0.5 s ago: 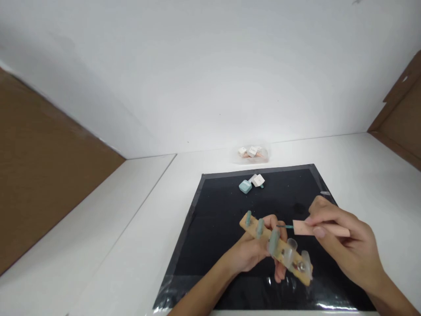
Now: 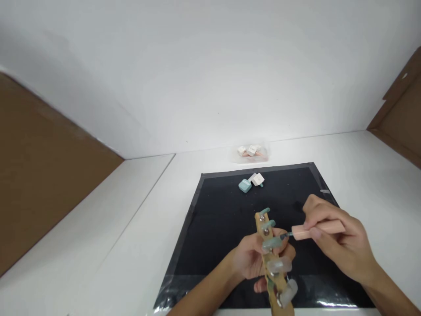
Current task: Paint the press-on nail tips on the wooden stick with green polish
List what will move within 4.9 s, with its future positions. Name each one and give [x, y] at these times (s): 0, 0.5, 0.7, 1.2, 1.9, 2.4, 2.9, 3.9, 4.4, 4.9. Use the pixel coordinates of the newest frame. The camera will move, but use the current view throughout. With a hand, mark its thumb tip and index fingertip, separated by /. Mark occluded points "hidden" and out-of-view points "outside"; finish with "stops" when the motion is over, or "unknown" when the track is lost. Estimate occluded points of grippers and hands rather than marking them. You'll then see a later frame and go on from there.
wooden stick with press-on nail tips: [273, 262] [274, 256] [277, 258] [276, 257] [280, 261] [281, 269] [277, 267] [267, 255] [281, 249] [285, 231]
nail polish brush with pink handle: [314, 230] [312, 236] [311, 238] [319, 237] [314, 236] [316, 238] [319, 231] [315, 241] [329, 210] [335, 195]
left hand: [268, 247]/[274, 255] [269, 242]/[276, 250] [272, 244]/[279, 250] [270, 242]/[276, 248] [275, 246]/[282, 252] [285, 270]/[282, 259] [283, 267]/[276, 258] [263, 239]/[267, 246] [278, 242]/[280, 236] [294, 235]/[285, 231]
right hand: [303, 225]/[306, 236] [304, 232]/[303, 240] [304, 234]/[306, 249] [309, 233]/[312, 251] [304, 231]/[309, 248] [315, 233]/[314, 248] [310, 222]/[318, 240] [306, 240]/[304, 250] [325, 204]/[322, 213] [330, 186]/[330, 194]

